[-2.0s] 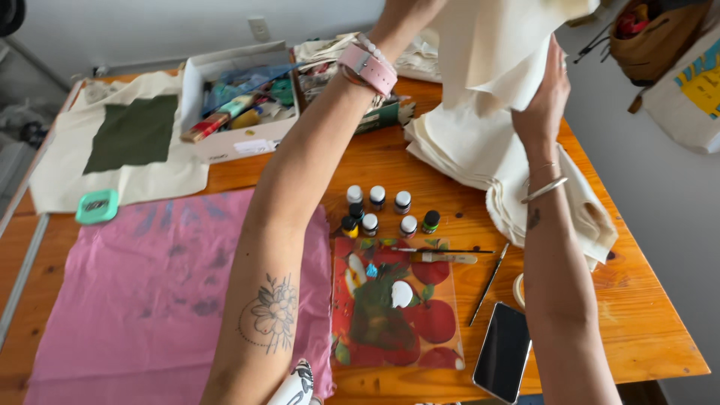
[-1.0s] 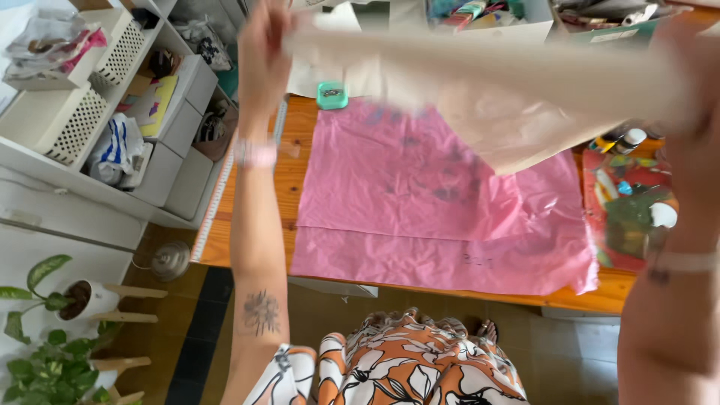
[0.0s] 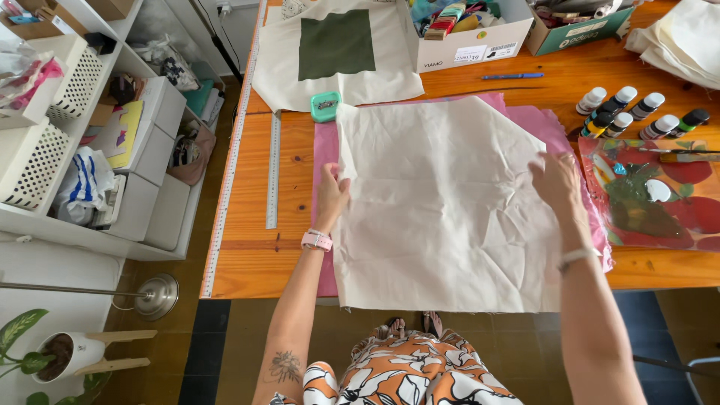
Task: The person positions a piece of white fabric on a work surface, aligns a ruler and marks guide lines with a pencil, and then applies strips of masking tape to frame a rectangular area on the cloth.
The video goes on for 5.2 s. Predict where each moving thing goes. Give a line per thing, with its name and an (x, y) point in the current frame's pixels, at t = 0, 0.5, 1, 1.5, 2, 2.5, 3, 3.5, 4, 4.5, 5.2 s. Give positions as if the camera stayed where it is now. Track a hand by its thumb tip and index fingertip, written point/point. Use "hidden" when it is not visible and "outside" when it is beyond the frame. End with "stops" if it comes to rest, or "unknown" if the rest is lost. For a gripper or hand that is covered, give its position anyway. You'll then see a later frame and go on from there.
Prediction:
white fabric piece: (444, 205) (446, 205) (441, 211) (445, 197) (443, 191) (440, 195) (444, 194) (443, 192) (440, 192) (448, 209) (434, 194)
left hand: (348, 180)/(337, 166) (346, 186)/(341, 167) (360, 145)/(343, 108) (356, 106)/(358, 105) (441, 152)/(431, 125) (416, 151)/(400, 127) (410, 156)/(399, 134) (445, 149)/(438, 147) (403, 170)/(395, 176) (472, 203)/(469, 189) (383, 132)/(356, 120)
right hand: (526, 164)/(537, 153) (528, 152)/(525, 122) (511, 117)/(519, 105) (522, 107)/(533, 89) (521, 106)/(521, 91) (470, 143)/(475, 120) (462, 175)/(469, 151) (457, 149)/(456, 138) (459, 153)/(452, 141) (460, 153)/(460, 151) (461, 153)/(453, 138)

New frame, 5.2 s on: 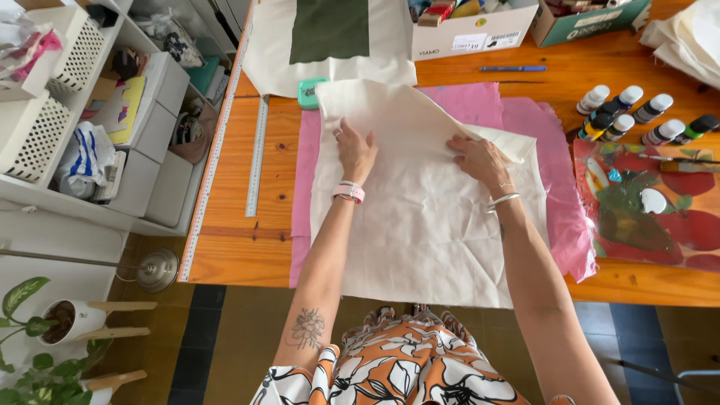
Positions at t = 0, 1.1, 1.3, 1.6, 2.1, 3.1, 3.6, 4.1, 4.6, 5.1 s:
white fabric piece: (422, 200) (444, 180) (435, 189) (436, 191) (419, 207) (414, 205) (409, 201) (416, 195) (424, 194) (421, 183)
pink plastic sheet: (559, 186) (559, 186) (559, 186) (559, 186) (559, 186) (559, 186) (559, 186) (549, 158) (554, 176) (552, 166)
green pin box: (309, 93) (297, 85) (312, 67) (323, 94) (325, 90) (325, 90) (325, 90) (325, 90) (325, 90) (334, 81)
left hand: (371, 132)/(342, 117) (374, 133)/(361, 111) (374, 128)/(359, 104) (365, 129)/(354, 111) (366, 125)/(352, 109) (321, 156)/(305, 138) (314, 116)/(304, 96) (310, 98)/(301, 94) (330, 84)/(310, 89) (332, 88)/(313, 75)
right hand: (454, 158)/(447, 141) (296, 106)/(290, 67) (309, 92)/(300, 43) (312, 111)/(312, 67) (494, 98)/(511, 78) (519, 140)/(524, 126) (462, 103)/(465, 86) (467, 90)/(473, 81) (420, 96)/(423, 85) (425, 85)/(426, 78)

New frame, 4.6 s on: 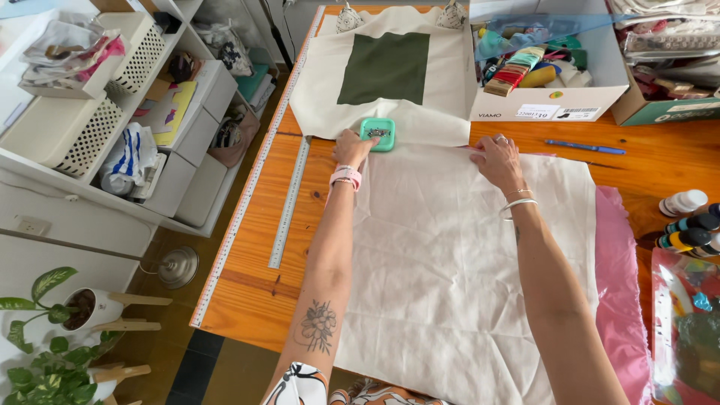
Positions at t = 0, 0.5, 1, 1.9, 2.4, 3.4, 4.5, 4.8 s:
white fabric piece: (461, 264) (462, 259) (455, 233) (454, 248) (457, 251) (462, 260) (455, 250) (459, 253)
pink plastic sheet: (619, 287) (621, 285) (605, 249) (616, 290) (616, 290) (616, 290) (616, 290) (607, 309)
left hand: (379, 138)/(357, 138) (381, 147)/(363, 130) (377, 128)/(360, 113) (402, 200)/(383, 167) (382, 239)/(364, 210) outside/(582, 372) (525, 300)/(529, 301) (527, 306)/(536, 308)
right hand: (472, 158)/(476, 146) (481, 154)/(483, 147) (468, 140)/(466, 122) (545, 181)/(567, 162) (527, 234)/(546, 213) (592, 344)/(602, 329) (573, 365)/(583, 348) (624, 380)/(632, 386)

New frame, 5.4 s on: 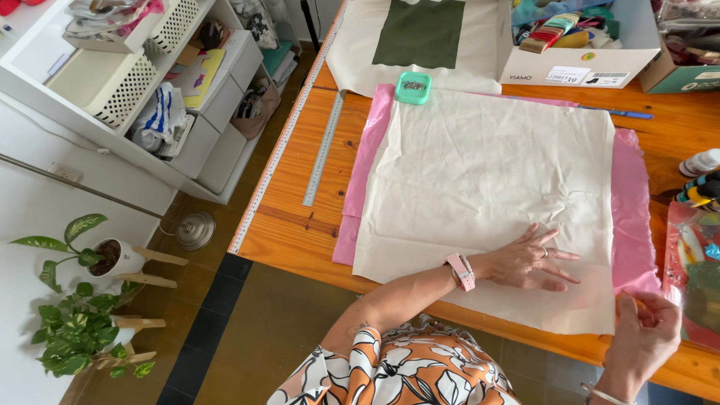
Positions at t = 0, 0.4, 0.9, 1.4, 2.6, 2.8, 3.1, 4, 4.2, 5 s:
white fabric piece: (489, 202) (493, 201) (489, 201) (488, 196) (477, 195) (481, 202) (483, 205) (475, 193) (480, 197) (487, 194)
left hand: (561, 290)/(578, 284) (561, 303)/(585, 273) (574, 276)/(586, 251) (643, 288)/(639, 285) (609, 258)/(636, 237) (546, 198)/(554, 168) (467, 178)/(469, 151) (427, 151)/(418, 126) stops
right hand: (624, 295)/(638, 295) (657, 312)/(652, 310) (636, 305)/(667, 300) (613, 295)/(632, 299) (621, 298)/(641, 285) (547, 227)/(557, 208) (482, 168)/(497, 147) (589, 160)/(614, 144) (500, 206)/(507, 179) (474, 143)/(479, 120)

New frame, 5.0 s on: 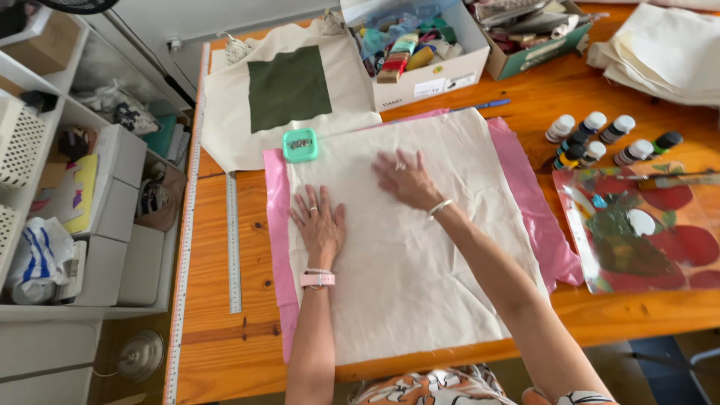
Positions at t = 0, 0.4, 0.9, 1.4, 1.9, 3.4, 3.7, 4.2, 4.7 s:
white fabric piece: (407, 231) (407, 231) (407, 231) (407, 231) (407, 231) (413, 206) (406, 204) stops
metal ruler: (233, 242) (233, 242) (222, 227) (231, 230) (334, 286) outside outside (428, 392) (427, 389)
blue pen: (481, 106) (470, 109) (503, 91) (421, 193) (411, 295) outside outside (456, 317) (468, 259)
blue pen cap: (499, 102) (482, 129) (456, 168) (424, 215) hidden hidden hidden hidden (455, 306)
left hand: (341, 207)/(323, 186) (286, 202)/(274, 187) (230, 247)/(208, 239) (231, 254)/(231, 256) (347, 348)/(351, 332) (311, 306)/(305, 301) (387, 343)/(383, 321) (420, 364)/(407, 323) (420, 361)/(406, 319)
right hand: (377, 184)/(373, 160) (495, 108)/(492, 104) (513, 122)/(518, 114) (421, 232)/(422, 220) (404, 342)/(398, 341) outside outside (458, 363)/(445, 371) (456, 285)/(449, 281)

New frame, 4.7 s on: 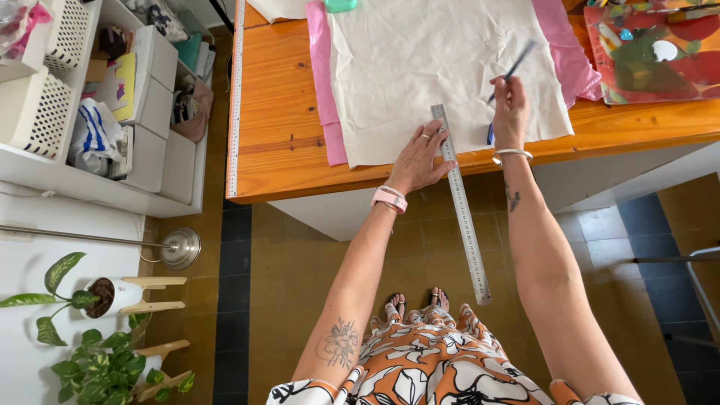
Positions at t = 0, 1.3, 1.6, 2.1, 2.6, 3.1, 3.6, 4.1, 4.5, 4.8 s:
metal ruler: (460, 204) (457, 204) (456, 204) (456, 210) (490, 153) (468, 48) (436, 48) (424, 52) stops
blue pen: (512, 71) (467, 97) (466, 98) (467, 182) (516, 196) (479, 52) (456, 51) (434, 35) (403, 30) (403, 32)
left hand: (459, 163)/(448, 131) (456, 164)/(446, 131) (457, 164)/(445, 131) (442, 152)/(445, 132) (451, 143)/(465, 117) (401, 80)/(394, 60) (390, 73)/(373, 59) (380, 78)/(365, 61) (381, 80)/(373, 65) (380, 82)/(374, 66)
right hand: (502, 79)/(494, 81) (454, 94)/(452, 96) (454, 96)/(452, 97) (453, 170)/(454, 165) (508, 193)/(508, 180) (466, 53)/(462, 44) (439, 52)/(443, 42) (416, 30)/(406, 34) (387, 44)/(385, 50) (386, 44)/(382, 48)

